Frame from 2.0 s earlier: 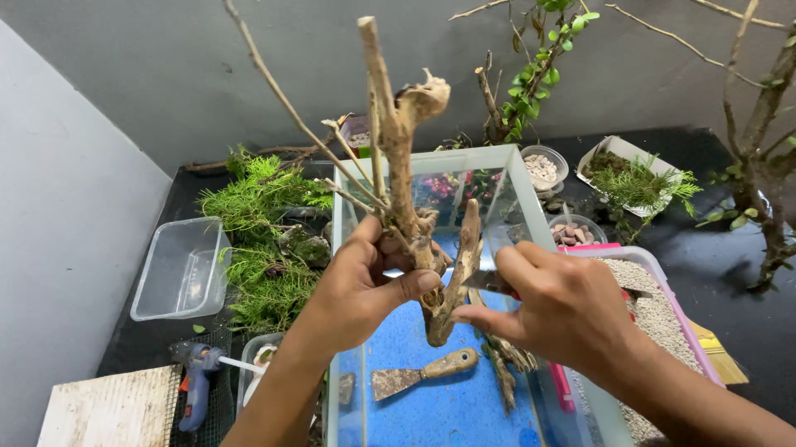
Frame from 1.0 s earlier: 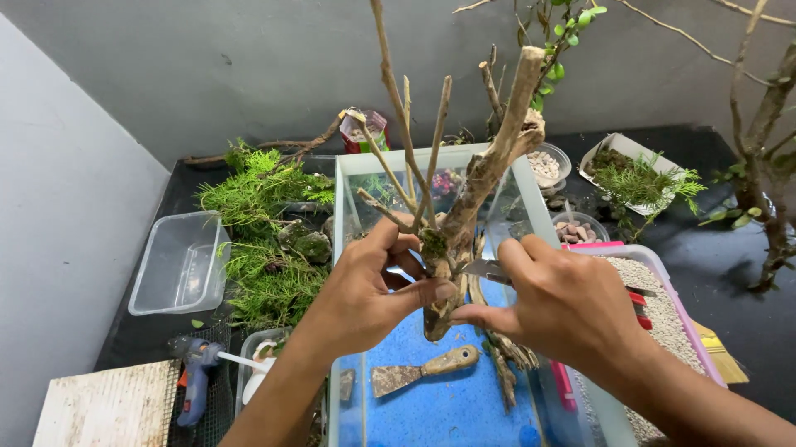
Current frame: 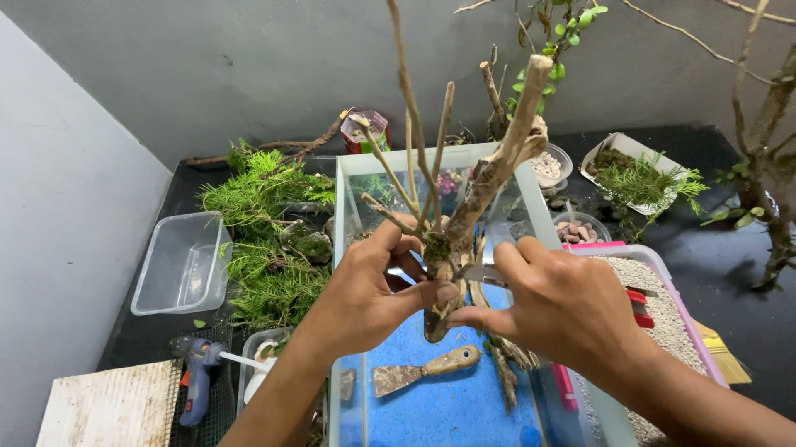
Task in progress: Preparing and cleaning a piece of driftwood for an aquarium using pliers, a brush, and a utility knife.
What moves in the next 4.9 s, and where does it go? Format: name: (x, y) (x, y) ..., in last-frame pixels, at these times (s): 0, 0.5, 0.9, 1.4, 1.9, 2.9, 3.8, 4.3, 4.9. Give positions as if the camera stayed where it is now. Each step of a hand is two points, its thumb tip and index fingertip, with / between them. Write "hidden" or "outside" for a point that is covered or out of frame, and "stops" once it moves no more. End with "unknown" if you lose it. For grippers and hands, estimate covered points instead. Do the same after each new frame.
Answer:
branched driftwood piece: (453, 233) (452, 235) (464, 237) (460, 236) (433, 226) (410, 216) (396, 215) (393, 215) (415, 217)
red utility knife: (496, 276) (492, 291) (495, 274) (489, 295) (490, 295) (499, 277) (493, 295) stops
left hand: (454, 293)/(424, 261) (451, 287)/(425, 256) (457, 296)/(440, 253) (455, 291)/(434, 257) (450, 277)/(427, 243) (439, 268)/(421, 232) (429, 261)/(408, 239) (427, 261)/(416, 234) (441, 273)/(418, 239)
right hand: (452, 324)/(520, 280) (453, 319)/(514, 293) (447, 329)/(522, 281) (454, 324)/(511, 295) (452, 320)/(513, 296) (453, 323)/(519, 283) (453, 318)/(518, 300) (455, 318)/(520, 296) (457, 324)/(521, 294)

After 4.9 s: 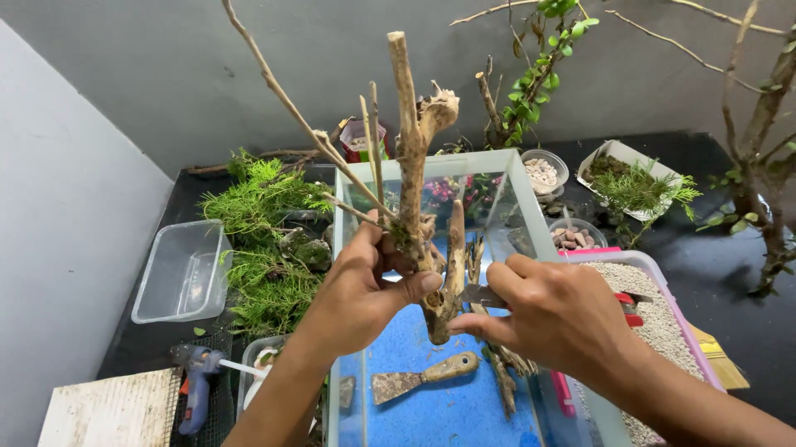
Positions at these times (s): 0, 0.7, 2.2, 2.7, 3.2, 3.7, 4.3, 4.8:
branched driftwood piece: (410, 226) (405, 225) (376, 224) (371, 222) (373, 220) (373, 219) (369, 201) (358, 193)
red utility knife: (491, 297) (494, 295) (503, 278) (503, 271) (503, 283) (488, 260) (484, 234) (472, 260)
left hand: (437, 281)/(414, 247) (435, 277)/(415, 246) (423, 272)/(437, 251) (423, 272)/(435, 253) (419, 269)/(435, 247) (413, 264)/(431, 242) (397, 244)/(405, 213) (388, 234)/(386, 194)
right hand: (453, 331)/(516, 301) (451, 335)/(519, 300) (457, 318)/(518, 284) (455, 322)/(523, 281) (462, 319)/(522, 288) (498, 260)/(498, 253) (482, 246)/(490, 240) (470, 277)/(471, 250)

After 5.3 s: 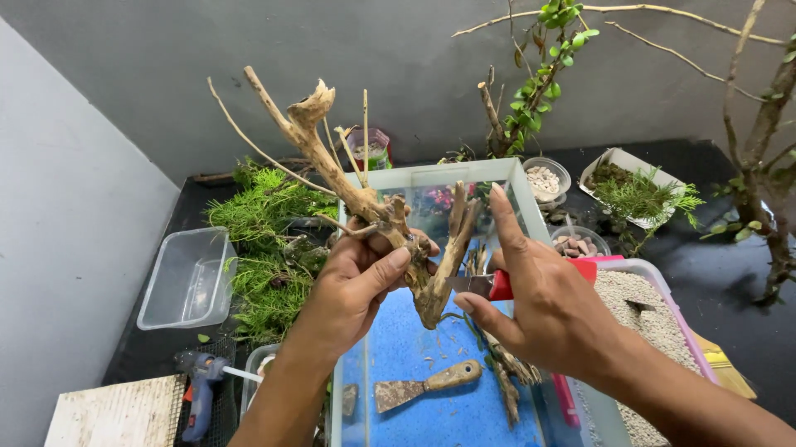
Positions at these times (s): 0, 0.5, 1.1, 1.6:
left hand: (404, 252)/(413, 223) (408, 259)/(419, 228) (411, 262)/(424, 238) (413, 262)/(426, 241)

